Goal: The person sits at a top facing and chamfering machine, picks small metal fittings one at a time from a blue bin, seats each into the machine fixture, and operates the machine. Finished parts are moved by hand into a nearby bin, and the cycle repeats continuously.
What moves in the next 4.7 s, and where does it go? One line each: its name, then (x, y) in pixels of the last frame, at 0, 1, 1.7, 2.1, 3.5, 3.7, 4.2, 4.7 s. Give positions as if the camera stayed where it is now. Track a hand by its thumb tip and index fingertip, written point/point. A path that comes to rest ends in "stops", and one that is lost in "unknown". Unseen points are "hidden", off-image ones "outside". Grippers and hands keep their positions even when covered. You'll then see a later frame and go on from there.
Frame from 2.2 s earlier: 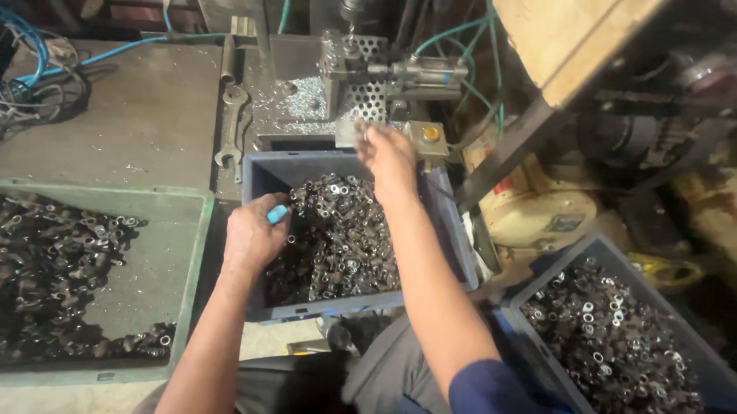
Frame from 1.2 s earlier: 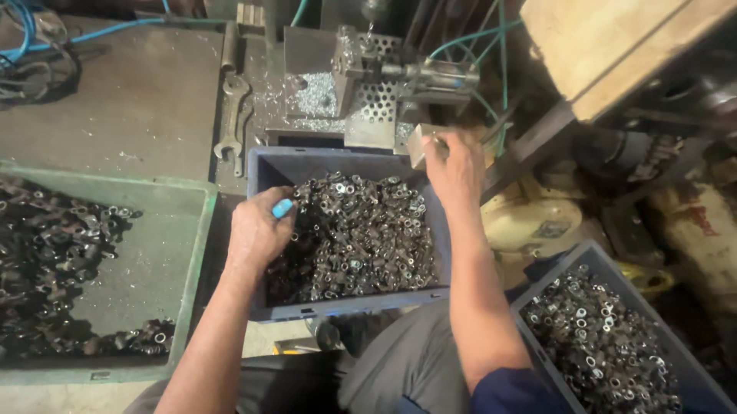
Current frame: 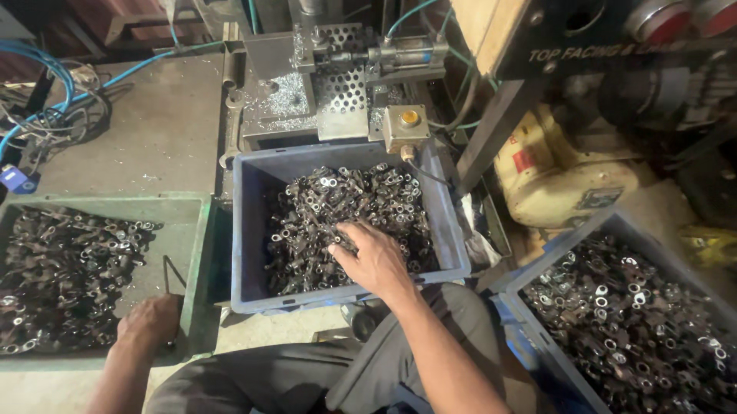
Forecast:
thin metal file with blue handle: (166, 287) (148, 292) (107, 276) (281, 224) (303, 72) (285, 52) (248, 206) (270, 207)
small dark metal fitting: hidden hidden (150, 291) (322, 241) (432, 202) (432, 204) (429, 202) (381, 176)
left hand: (169, 314)/(174, 313) (163, 300)/(155, 301) (158, 290)/(138, 286) (307, 241)/(302, 228) (286, 76)/(288, 76) (286, 62)/(285, 53) (263, 207)/(258, 193) (277, 204)/(276, 190)
right hand: (331, 247)/(339, 225) (331, 248)/(338, 225) (332, 249)/(339, 225) (335, 259)/(335, 227) (423, 210)/(426, 205) (423, 209)/(426, 205) (429, 209)/(431, 201) (405, 181)/(404, 174)

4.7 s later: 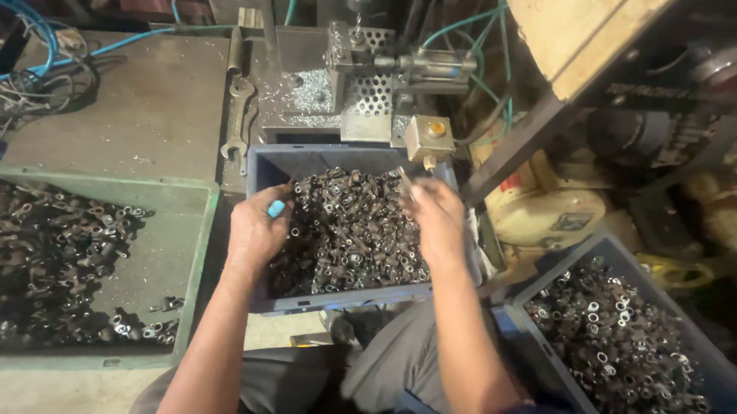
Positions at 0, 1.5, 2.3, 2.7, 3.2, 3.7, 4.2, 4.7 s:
thin metal file with blue handle: (280, 204) (286, 199) (286, 195) (281, 194) (280, 194) (280, 193) (158, 241) (145, 277)
small dark metal fitting: (405, 184) (360, 62) stops
left hand: (288, 202)/(287, 187) (292, 201)/(291, 186) (292, 198)/(290, 183) (289, 199)/(285, 182) (289, 200)/(286, 184) (287, 199)/(285, 183) (171, 247)/(166, 239) (148, 301)/(147, 303)
right hand: (417, 190)/(416, 184) (422, 146)/(437, 119) (332, 216)/(362, 173) (316, 236)/(323, 197) (351, 246)/(348, 204) (393, 263)/(396, 232) (339, 265)/(342, 235) (338, 267)/(340, 239)

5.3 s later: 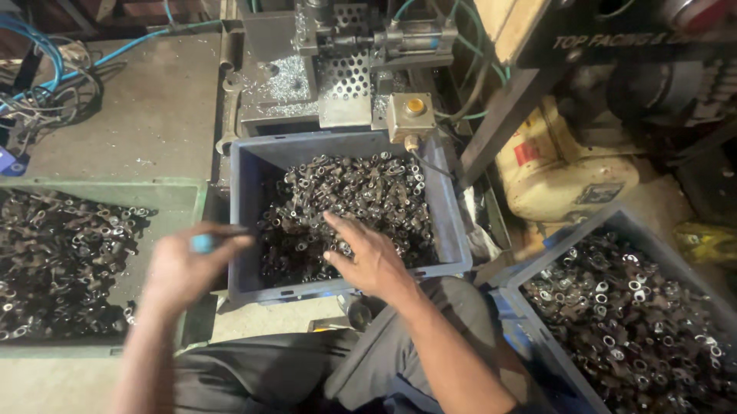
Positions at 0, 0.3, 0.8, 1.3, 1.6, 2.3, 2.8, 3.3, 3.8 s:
thin metal file with blue handle: (203, 239) (298, 220) (291, 158) (304, 56) (241, 88) (264, 184) (267, 184) (265, 183) (259, 170)
small dark metal fitting: (241, 232) (329, 224) (366, 214) (360, 217) (353, 215) (347, 161) (346, 46) (327, 41) (327, 41)
left hand: (242, 247)/(229, 236) (330, 241)/(322, 238) (319, 168)/(310, 134) (284, 61)/(280, 63) (264, 104)/(267, 96) (271, 187)/(263, 175) (276, 187)/(270, 175) (275, 183)/(269, 171) (269, 176)/(260, 161)
right hand: (329, 256)/(330, 214) (325, 262)/(327, 223) (359, 218)/(352, 215) (344, 232)/(341, 220) (346, 232)/(344, 210) (368, 159)/(364, 156) (360, 44)/(364, 44) (355, 89)/(365, 59) (402, 125)/(414, 93)

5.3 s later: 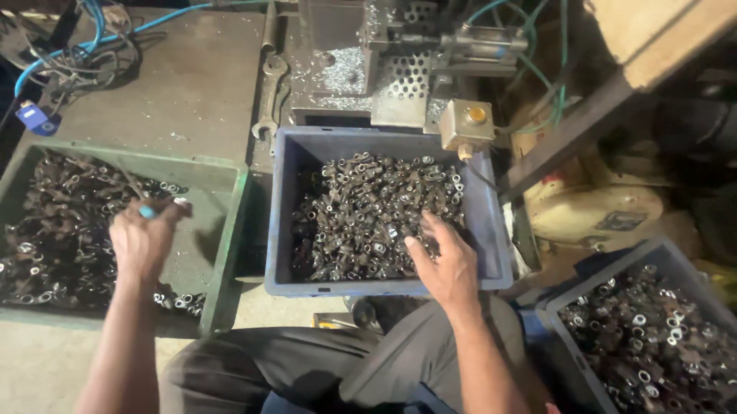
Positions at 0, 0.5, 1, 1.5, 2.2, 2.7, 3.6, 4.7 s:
thin metal file with blue handle: (140, 200) (376, 218) (363, 220) (348, 216) (357, 46) (369, 46) (290, 179) (314, 185)
small dark metal fitting: (181, 206) (416, 231) (442, 235) (439, 230) (431, 236) (432, 236) (429, 231) (401, 43)
left hand: (185, 202)/(176, 208) (404, 232)/(399, 236) (391, 231)/(382, 213) (370, 218)/(367, 203) (344, 53)/(344, 46) (357, 43)/(347, 43) (305, 179)/(301, 167) (319, 184)/(318, 171)
right hand: (411, 240)/(426, 212) (407, 251)/(416, 220) (417, 237)/(421, 219) (415, 235)/(420, 214) (415, 237)/(415, 234) (415, 242)/(413, 235) (425, 227)/(421, 221) (416, 43)/(415, 39)

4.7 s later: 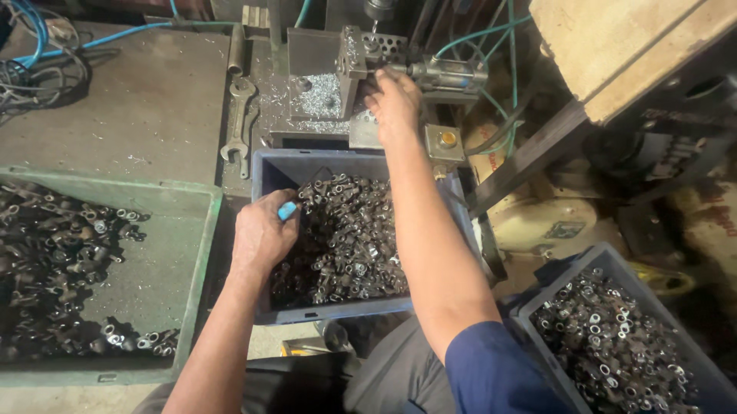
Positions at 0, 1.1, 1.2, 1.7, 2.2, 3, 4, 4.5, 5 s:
thin metal file with blue handle: (289, 208) (286, 201) (278, 205) (122, 279) (118, 294) (97, 285) (359, 245) (318, 103) (349, 80)
left hand: (295, 206)/(293, 193) (296, 199)/(291, 184) (289, 201)/(282, 186) (134, 299)/(126, 303) (117, 318)/(116, 324) (136, 299)/(106, 312) (369, 259)/(367, 245) (312, 108)/(320, 93) (330, 74)/(333, 75)
right hand: (383, 72)/(382, 68) (418, 158)/(441, 132) (398, 196)/(422, 162) (358, 265)/(367, 237) (360, 266)/(366, 239) (359, 265)/(366, 240) (371, 263)/(364, 244) (373, 255)/(376, 236) (366, 258)/(366, 243)

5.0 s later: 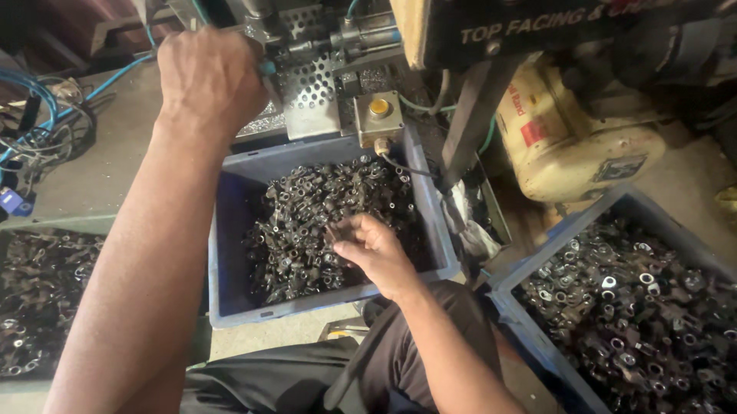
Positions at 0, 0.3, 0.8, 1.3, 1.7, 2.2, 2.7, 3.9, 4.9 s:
thin metal file with blue handle: (266, 68) (269, 68) (273, 70) (238, 202) (254, 211) (257, 211) (258, 208) (105, 258) (115, 256)
small dark metal fitting: (339, 232) (336, 238) (329, 243) (322, 240) (300, 127) (294, 56) (240, 60) stops
left hand: (241, 68)/(248, 67) (246, 66)/(248, 71) (255, 76)/(254, 72) (256, 201)/(252, 190) (263, 206)/(260, 195) (264, 206)/(263, 192) (264, 203)/(261, 190) (123, 272)/(120, 256) (146, 256)/(137, 256)
right hand: (337, 246)/(335, 230) (337, 248)/(334, 241) (339, 248)/(333, 243) (352, 234)/(346, 227) (343, 122)/(342, 114) (332, 45)/(336, 44) (360, 96)/(369, 75) (348, 245)/(356, 221) (346, 231)/(353, 207)

